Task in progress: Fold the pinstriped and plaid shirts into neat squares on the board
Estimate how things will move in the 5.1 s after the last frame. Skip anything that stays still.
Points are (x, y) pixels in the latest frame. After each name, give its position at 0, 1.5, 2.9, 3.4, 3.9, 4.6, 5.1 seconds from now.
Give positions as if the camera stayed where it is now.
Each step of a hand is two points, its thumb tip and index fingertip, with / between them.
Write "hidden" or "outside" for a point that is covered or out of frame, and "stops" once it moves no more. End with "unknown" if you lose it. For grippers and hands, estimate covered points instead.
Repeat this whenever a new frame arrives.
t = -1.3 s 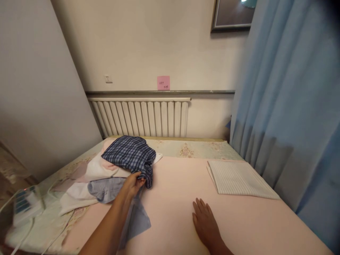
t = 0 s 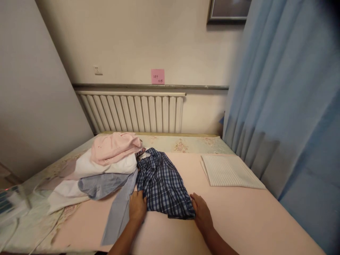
dark blue plaid shirt: (161, 186) (178, 206) (180, 166) (172, 137) (172, 195) (174, 197) (176, 195)
left hand: (144, 197)/(143, 194) (151, 207)/(152, 201) (150, 206)/(149, 199) (150, 205)/(151, 199) (150, 205)/(152, 200) (152, 202)/(154, 201) (169, 203)/(168, 202)
right hand: (194, 201)/(190, 196) (179, 171)/(183, 169) (173, 112)/(173, 110) (170, 136)/(171, 133) (175, 242)/(174, 233) (190, 244)/(182, 233) (196, 213)/(196, 217)

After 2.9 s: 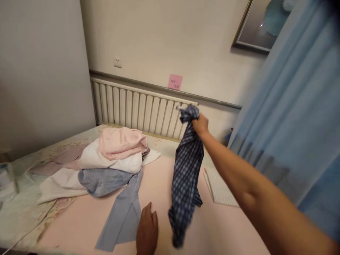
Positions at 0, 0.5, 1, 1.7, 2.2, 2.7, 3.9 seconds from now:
dark blue plaid shirt: (187, 174) (195, 144) (180, 204) (182, 206) (182, 205) (177, 210) (176, 217)
left hand: (153, 212)/(152, 203) (154, 211)/(153, 204) (153, 211)/(154, 205) (156, 208)/(157, 207) (174, 212)/(172, 210) (155, 210)/(156, 216) unknown
right hand: (195, 119)/(193, 116) (202, 142)/(202, 139) outside/(180, 248) outside/(189, 250) (203, 229)/(201, 233) unknown

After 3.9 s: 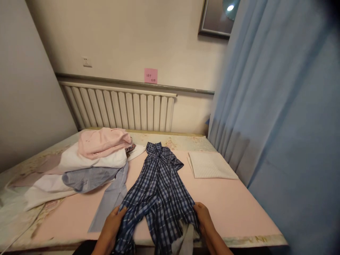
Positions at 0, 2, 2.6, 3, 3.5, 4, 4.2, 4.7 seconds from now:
dark blue plaid shirt: (159, 197) (151, 203) (153, 191) (153, 181) (155, 178) (154, 176) (153, 178) (148, 175)
right hand: (193, 205)/(192, 207) (202, 207)/(201, 209) (188, 185)/(188, 188) (179, 158)/(179, 159) (176, 147)/(179, 148) (157, 147)/(157, 146) (145, 154)/(143, 154) (146, 146)/(143, 145)

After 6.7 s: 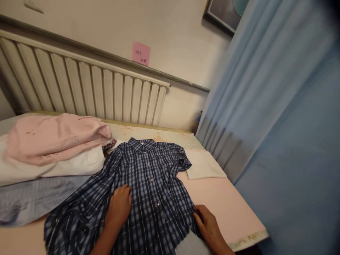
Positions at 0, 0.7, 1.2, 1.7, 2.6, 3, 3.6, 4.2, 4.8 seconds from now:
dark blue plaid shirt: (142, 195) (141, 205) (149, 203) (147, 201) (144, 203) (147, 211) (149, 216) (149, 208) (149, 207)
left hand: (129, 194)/(131, 189) (128, 226)/(129, 211) stops
right hand: (196, 213)/(193, 210) (204, 206)/(199, 205) (221, 207)/(218, 207) (225, 216)/(222, 209) (225, 215)/(221, 211) (224, 216)/(221, 209) (228, 218)/(225, 216) (225, 220)/(220, 214) (225, 216)/(222, 215)

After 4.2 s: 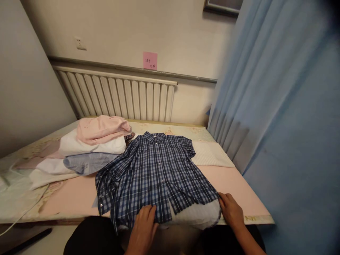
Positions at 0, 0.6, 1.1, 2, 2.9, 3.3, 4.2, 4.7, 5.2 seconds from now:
left hand: (152, 221)/(155, 207) (159, 208)/(162, 210) (163, 220)/(167, 204) (162, 217)/(168, 221) (162, 204)/(164, 208) (160, 203)/(162, 202) (161, 203)/(162, 203) (166, 216)/(169, 219) (167, 223)/(168, 230)
right hand: (221, 198)/(219, 194) (222, 196)/(220, 195) (222, 196)/(220, 195) (223, 196)/(221, 196) (183, 223)/(179, 213) (183, 215)/(179, 214) (172, 220)/(173, 222) (171, 223)/(173, 223) (177, 225)/(176, 226)

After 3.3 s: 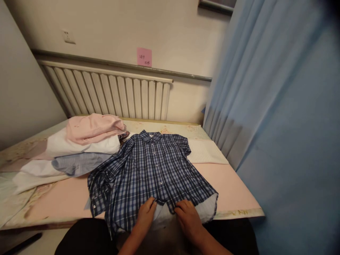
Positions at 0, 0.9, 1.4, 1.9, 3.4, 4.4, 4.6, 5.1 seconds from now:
dark blue plaid shirt: (150, 178) (150, 178) (149, 179) (150, 179) (152, 181) (151, 185) (150, 186) (152, 179)
left hand: (156, 202)/(158, 201) (156, 203)/(158, 202) (161, 215)/(164, 218) (162, 222)/(164, 228) (108, 217)/(100, 214) (84, 222)/(87, 219) (83, 227)/(84, 223) (123, 208)/(125, 198)
right hand: (178, 212)/(174, 212) (168, 219)/(168, 221) (166, 221)/(169, 221) (172, 223)/(171, 224) (213, 191)/(214, 195) (218, 192)/(218, 194) (217, 197)/(215, 196) (196, 185)/(192, 179)

